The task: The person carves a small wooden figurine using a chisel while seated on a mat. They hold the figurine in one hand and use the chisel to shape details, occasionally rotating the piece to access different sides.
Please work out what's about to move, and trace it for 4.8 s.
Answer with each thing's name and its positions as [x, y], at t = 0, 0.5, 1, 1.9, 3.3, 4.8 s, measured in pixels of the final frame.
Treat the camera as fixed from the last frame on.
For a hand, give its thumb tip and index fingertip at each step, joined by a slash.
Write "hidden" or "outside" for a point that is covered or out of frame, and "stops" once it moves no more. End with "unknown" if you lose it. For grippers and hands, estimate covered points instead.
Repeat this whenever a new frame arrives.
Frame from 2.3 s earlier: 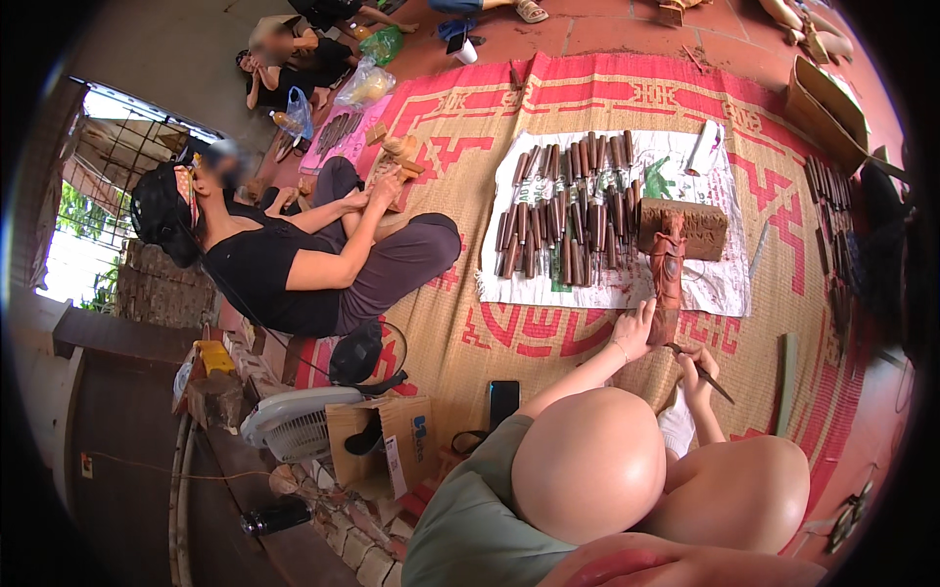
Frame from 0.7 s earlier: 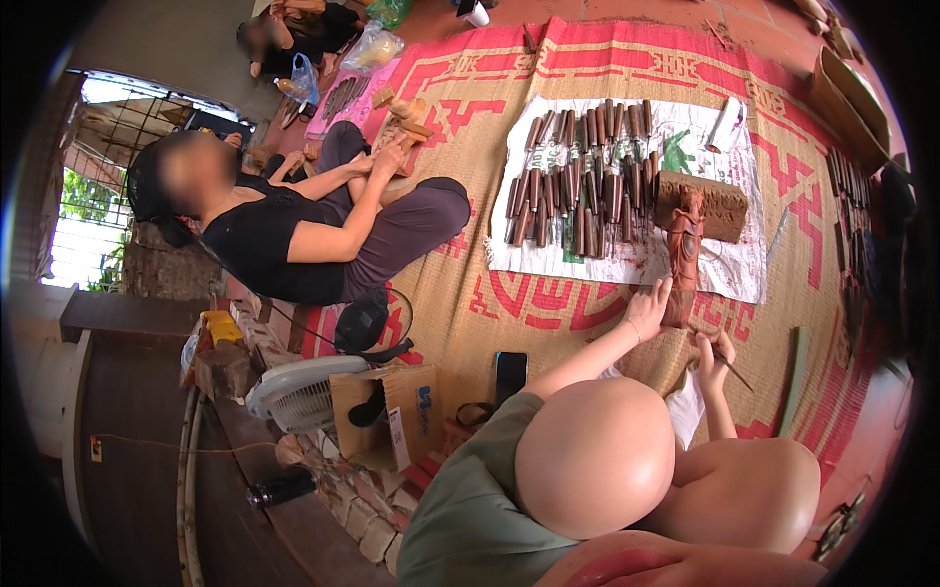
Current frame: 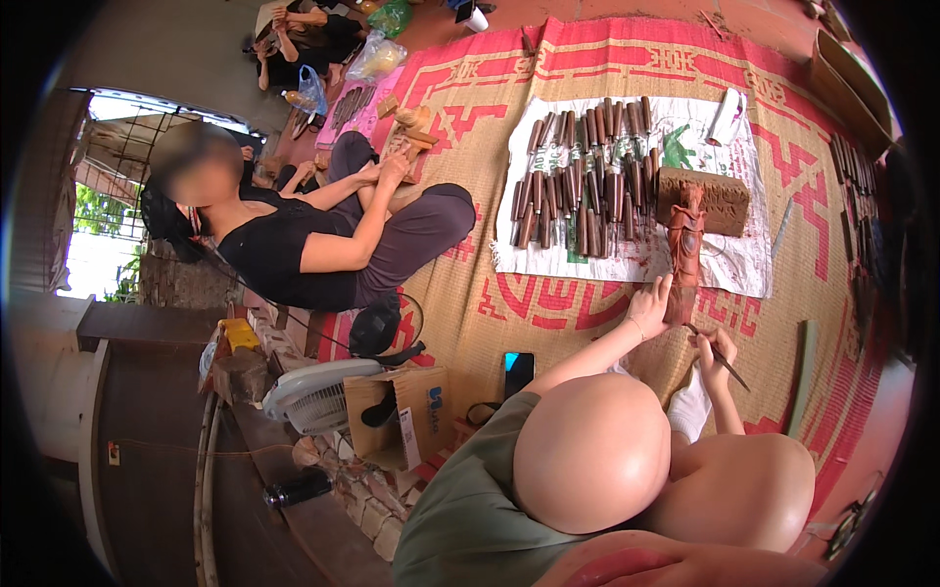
flat dark carving chisel: [721, 360] [726, 359] [731, 339] [721, 348] [725, 336] [722, 368]
left hand: [668, 323]/[666, 269] [670, 322]/[669, 270] [666, 321]/[668, 271] [664, 320]/[666, 270] [668, 322]/[666, 271] [689, 313]/[675, 257]
right hand: [705, 330]/[707, 341] [707, 335]/[707, 343] [711, 317]/[713, 328] [705, 324]/[706, 333] [705, 311]/[706, 317] [704, 349]/[705, 357]

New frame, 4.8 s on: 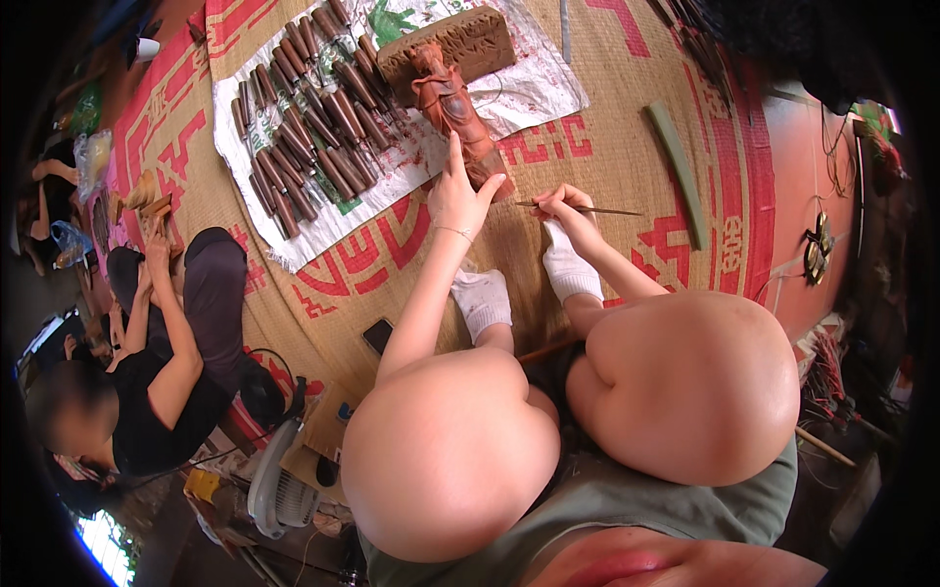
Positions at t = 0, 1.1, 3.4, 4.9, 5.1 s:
flat dark carving chisel: [579, 208] [597, 197] [580, 223] [509, 166] [529, 150]
left hand: [503, 178]/[448, 132] [496, 172]/[423, 157] [498, 177]/[441, 173] [506, 177]/[453, 172] [503, 181]/[453, 178]
right hand: [546, 201]/[552, 208] [579, 183]/[584, 190] [544, 228]/[551, 228] [491, 173]/[511, 166] [484, 155]/[508, 159]

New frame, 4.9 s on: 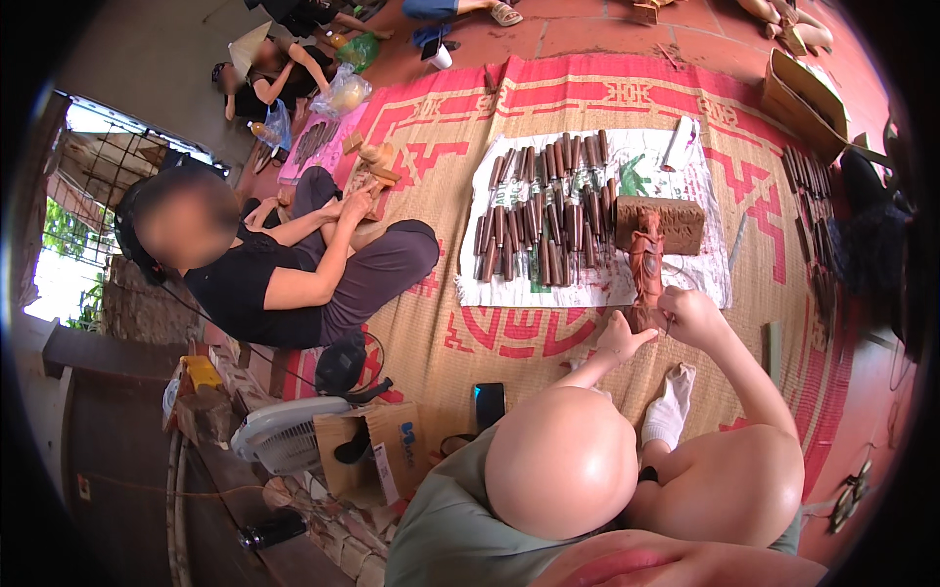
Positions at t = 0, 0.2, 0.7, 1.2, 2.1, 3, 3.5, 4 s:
flat dark carving chisel: [670, 314] [686, 309] [698, 315] [702, 324] [688, 313] [697, 308] [690, 308] [687, 309]
left hand: [653, 333]/[617, 313] [649, 335]/[615, 317] [660, 331]/[618, 310] [657, 330]/[627, 282] [656, 326]/[630, 271] stops
right hand: [658, 312]/[670, 315] [660, 299]/[670, 310] [679, 305]/[685, 320] [682, 308]/[679, 324] [667, 296]/[669, 299] [676, 292]/[677, 301] stops

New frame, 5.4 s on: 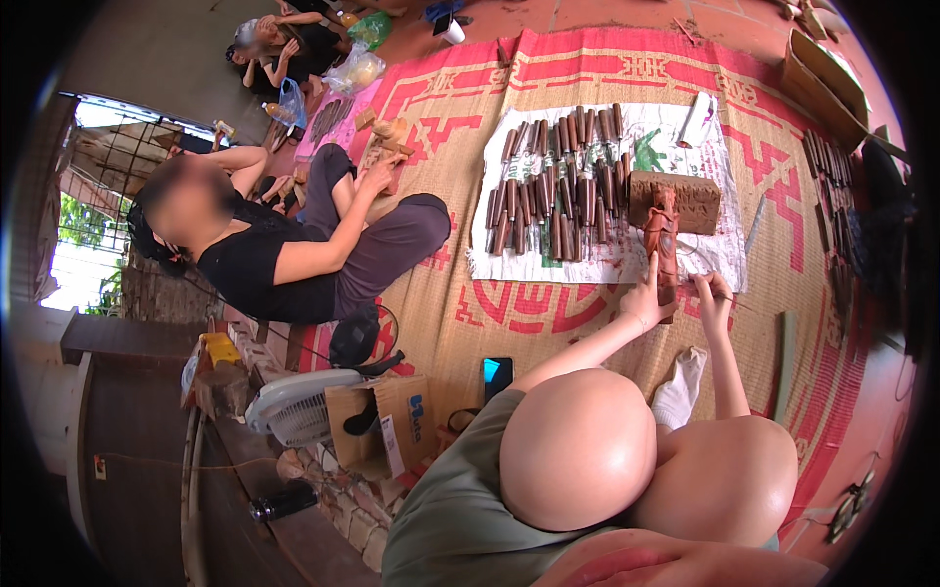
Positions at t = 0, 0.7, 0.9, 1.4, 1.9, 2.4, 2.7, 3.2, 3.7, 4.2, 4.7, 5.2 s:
flat dark carving chisel: [711, 293] [714, 294] [703, 298] [710, 297] [706, 301] [704, 295] [711, 306] [704, 271] [699, 274] [711, 279] [712, 290] [701, 287]
right hand: [697, 273]/[697, 285] [700, 273]/[696, 285] [696, 282]/[693, 295] [693, 274]/[690, 281] [692, 288]/[688, 294] [688, 275]/[686, 282] [691, 286]/[688, 294] [688, 257]/[688, 253] [682, 261]/[681, 259] [690, 265]/[691, 265] [696, 276]/[696, 270] [686, 275]/[681, 271]

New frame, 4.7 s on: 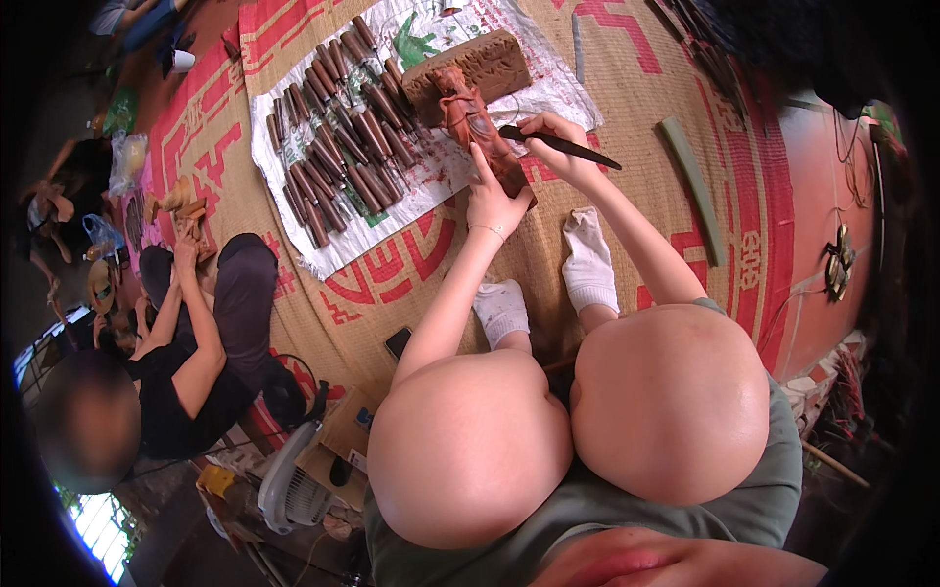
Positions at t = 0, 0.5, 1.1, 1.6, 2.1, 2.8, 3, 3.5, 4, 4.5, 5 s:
flat dark carving chisel: [561, 145] [545, 151] [530, 148] [538, 151] [533, 155] [530, 155] [534, 159] [535, 153] [531, 149] [533, 162] [534, 161]
left hand: [527, 190]/[467, 145] [525, 191]/[466, 146] [528, 193]/[460, 151] [533, 192]/[482, 167] stops
right hand: [533, 141]/[529, 134] [519, 149]/[512, 147] [500, 148]/[499, 140] [511, 152]/[506, 144] [500, 154]/[505, 144] [499, 155]/[507, 144] [503, 161]/[511, 150] [504, 157]/[511, 148] [497, 149]/[503, 139] [501, 160]/[511, 152] [506, 162]/[513, 154]

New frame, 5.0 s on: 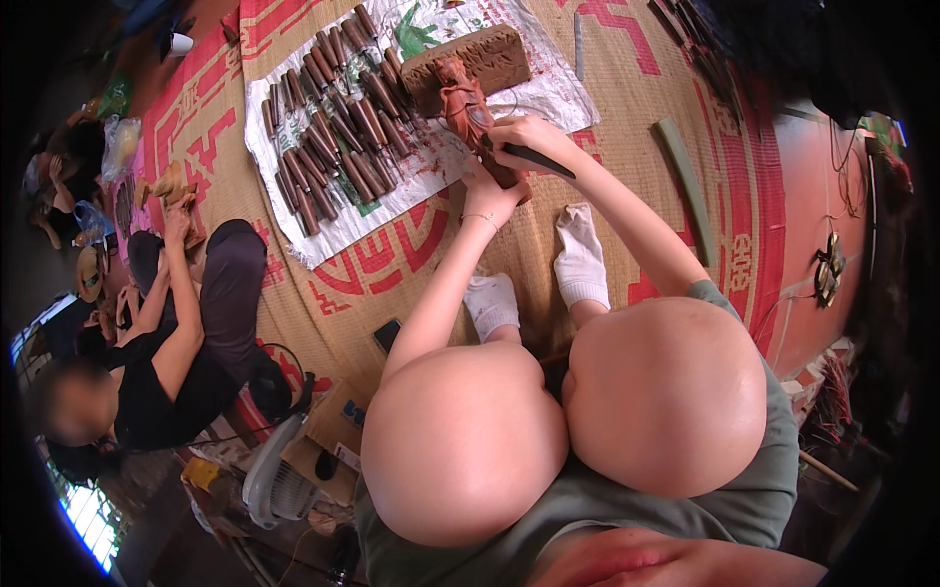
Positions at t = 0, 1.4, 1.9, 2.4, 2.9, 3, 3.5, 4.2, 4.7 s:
flat dark carving chisel: [529, 154] [536, 153] [532, 144] [532, 137] [542, 147] [537, 138] [537, 133] [551, 140] [547, 133]

